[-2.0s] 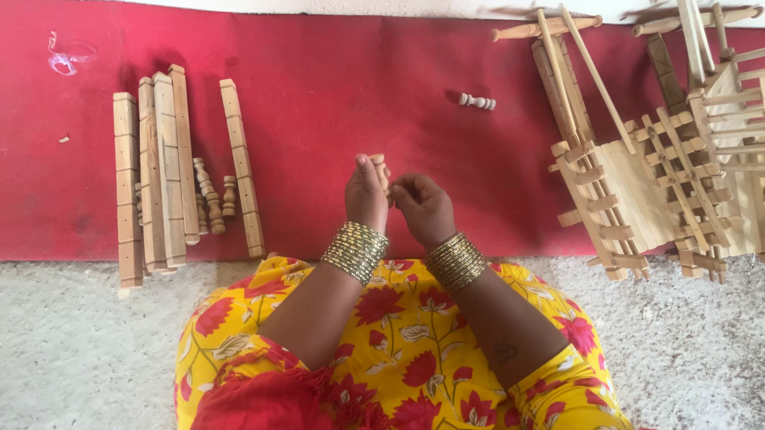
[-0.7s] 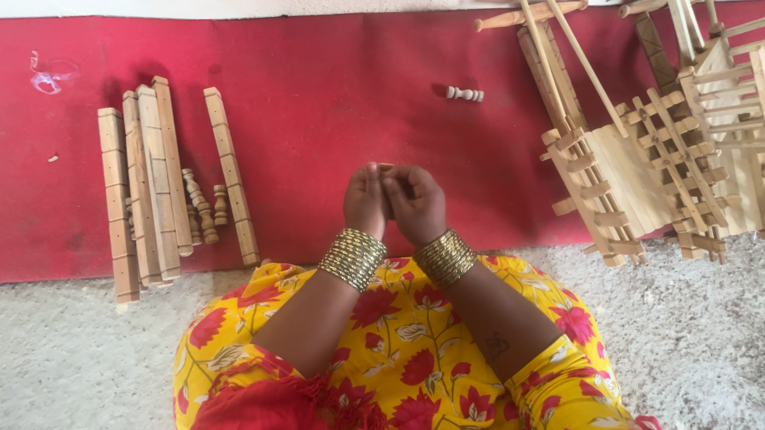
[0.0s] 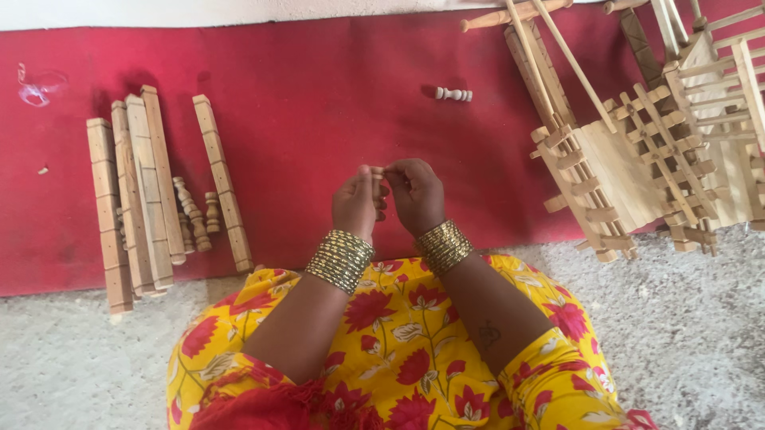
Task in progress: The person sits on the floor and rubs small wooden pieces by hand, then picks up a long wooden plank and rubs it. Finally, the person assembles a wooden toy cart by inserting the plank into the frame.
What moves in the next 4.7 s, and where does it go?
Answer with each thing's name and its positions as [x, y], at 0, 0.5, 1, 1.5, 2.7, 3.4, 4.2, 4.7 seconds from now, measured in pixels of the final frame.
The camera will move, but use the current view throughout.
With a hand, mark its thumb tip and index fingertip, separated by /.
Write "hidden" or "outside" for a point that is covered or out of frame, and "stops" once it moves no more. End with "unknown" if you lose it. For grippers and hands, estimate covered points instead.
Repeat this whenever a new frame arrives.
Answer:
short tan turned wooden spindle: [378, 184] [364, 176] [372, 184] [379, 177] [366, 171] [376, 173] [360, 162] [367, 165]
left hand: [365, 166]/[384, 176] [353, 160]/[367, 162] [352, 156]/[376, 167] [371, 165]/[386, 170] [362, 158]/[373, 169] [366, 160]/[384, 158] [370, 160]/[372, 157] [372, 165]/[374, 158]
right hand: [388, 173]/[389, 170] [374, 189]/[373, 183] [384, 187]/[380, 186] [391, 179]/[386, 178] [376, 193]/[375, 190] [382, 190]/[379, 185] [382, 185]/[382, 178] [393, 175]/[391, 170]

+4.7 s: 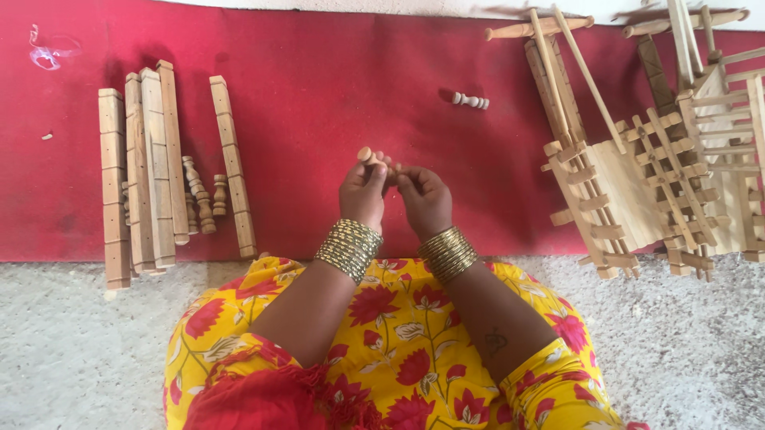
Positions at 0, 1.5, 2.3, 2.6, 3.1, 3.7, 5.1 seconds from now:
short tan turned wooden spindle: [375, 164] [381, 170] [384, 171] [405, 181] [389, 175] [393, 164] [209, 195]
left hand: [381, 164]/[383, 157] [377, 163]/[388, 175] [374, 164]/[389, 180] [398, 170]/[414, 185] [385, 166]/[400, 173] [399, 154]/[404, 150] [339, 165]/[331, 146]
right hand: [401, 176]/[399, 171] [404, 174]/[400, 167] [391, 186]/[384, 181] [417, 165]/[415, 160] [397, 184]/[394, 180] [407, 177]/[404, 172] [357, 199]/[351, 201]

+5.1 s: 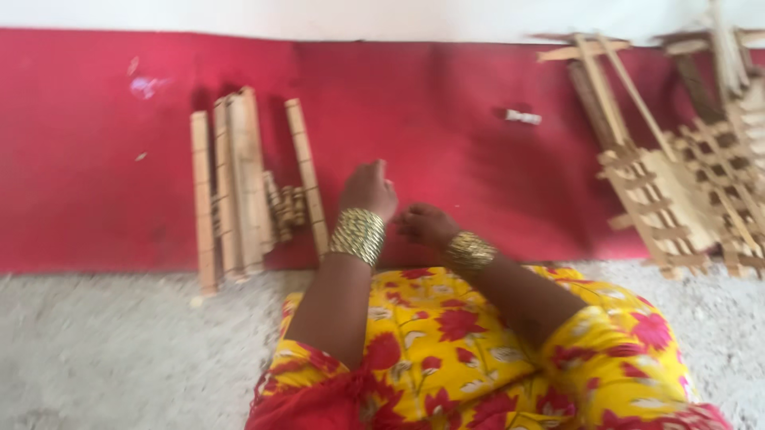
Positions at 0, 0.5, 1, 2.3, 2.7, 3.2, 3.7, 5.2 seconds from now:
short pale turned wooden spindle: [524, 117] [524, 117] hidden [442, 205] [449, 190] [455, 201] [437, 187] [455, 204]
left hand: [389, 181]/[380, 163] [467, 167]/[466, 162] [450, 155]/[458, 154] [427, 189]/[445, 189] [437, 178]/[450, 183] [443, 199]/[459, 195] [425, 171]/[436, 182] [449, 191]/[460, 193]
right hand: [403, 214]/[396, 216] [505, 167]/[504, 166] [488, 142]/[486, 140] [442, 222]/[442, 224] [449, 197]/[448, 194] [453, 195]/[451, 173] [438, 212]/[440, 204] [462, 192]/[455, 191]

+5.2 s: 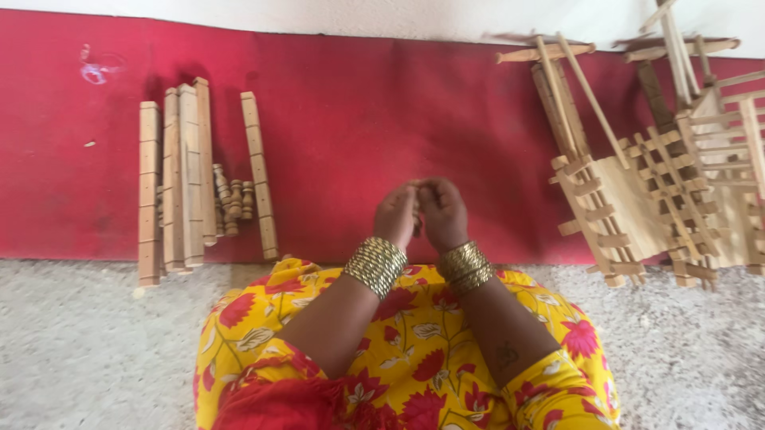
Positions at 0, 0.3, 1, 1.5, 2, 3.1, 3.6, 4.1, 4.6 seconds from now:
short pale turned wooden spindle: [417, 203] [403, 189] [402, 194] [419, 211] [382, 186] [398, 190] [426, 205] [414, 200] [409, 208]
left hand: [412, 190]/[424, 192] [396, 183]/[406, 175] [395, 186]/[409, 192] [411, 194]/[425, 208] [378, 179]/[389, 175] [396, 181]/[406, 181] [427, 207]/[435, 198] [415, 198]/[421, 209] [405, 191]/[413, 209]
right hand: [426, 191]/[419, 190] [413, 195]/[409, 192] [405, 199]/[402, 187] [418, 189]/[409, 174] [406, 197]/[401, 195] [415, 197]/[400, 179] [435, 180]/[413, 179] [430, 186]/[405, 187] [416, 190]/[403, 190]

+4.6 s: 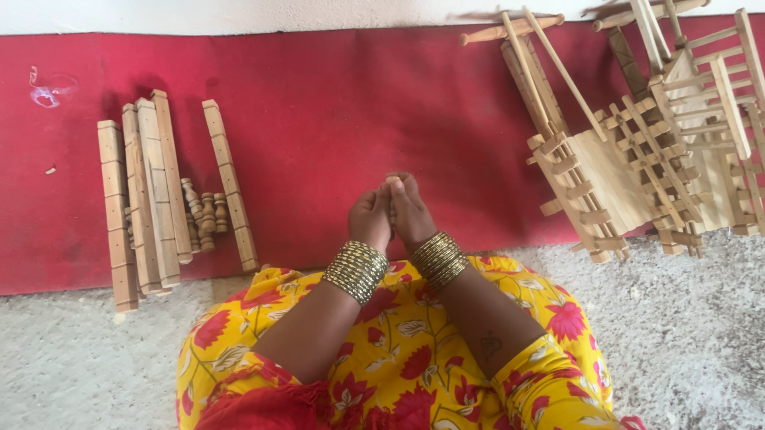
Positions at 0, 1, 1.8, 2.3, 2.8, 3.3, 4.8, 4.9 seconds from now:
short pale turned wooden spindle: [392, 201] [392, 190] [397, 192] [399, 194] [407, 203] [401, 192] [408, 208] [407, 210]
left hand: [386, 184]/[396, 202] [389, 184]/[397, 185] [396, 193]/[410, 196] [390, 184]/[409, 201] [397, 190]/[412, 210] [398, 179]/[412, 203] [402, 185]/[406, 216] [401, 185]/[407, 216]
right hand: [397, 182]/[385, 183] [403, 175]/[387, 166] [409, 179]/[385, 185] [405, 179]/[391, 175] [424, 170]/[391, 190] [410, 176]/[395, 175] [424, 168]/[407, 189] [421, 166]/[405, 189]

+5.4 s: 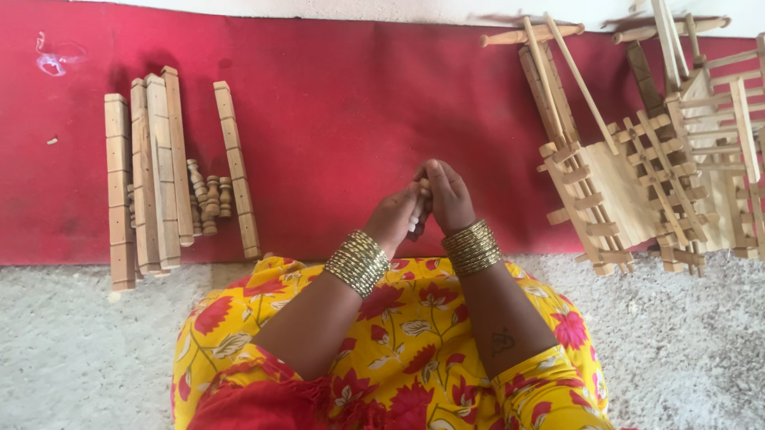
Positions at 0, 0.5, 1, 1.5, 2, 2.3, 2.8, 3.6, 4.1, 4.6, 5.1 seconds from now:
short pale turned wooden spindle: [420, 204] [406, 191] [375, 177] [408, 192] [394, 199] [399, 193] [407, 184] [307, 173] [253, 181] [195, 190] [195, 190]
left hand: [412, 179]/[423, 209] [402, 181]/[418, 181] [371, 171]/[379, 166] [398, 177]/[412, 175] [389, 179]/[400, 184] [386, 184]/[395, 188] [399, 177]/[416, 183] [308, 166]/[310, 168] [252, 164]/[232, 149] [306, 165]/[286, 141] [433, 223]/[431, 213]
right hand: [435, 162]/[419, 179] [420, 174]/[403, 170] [391, 188]/[383, 172] [407, 189]/[399, 178] [401, 180]/[393, 192] [398, 181]/[390, 184] [420, 159]/[399, 171] [330, 162]/[322, 175] [248, 195]/[240, 177] [498, 202]/[501, 194] [482, 189]/[520, 175]

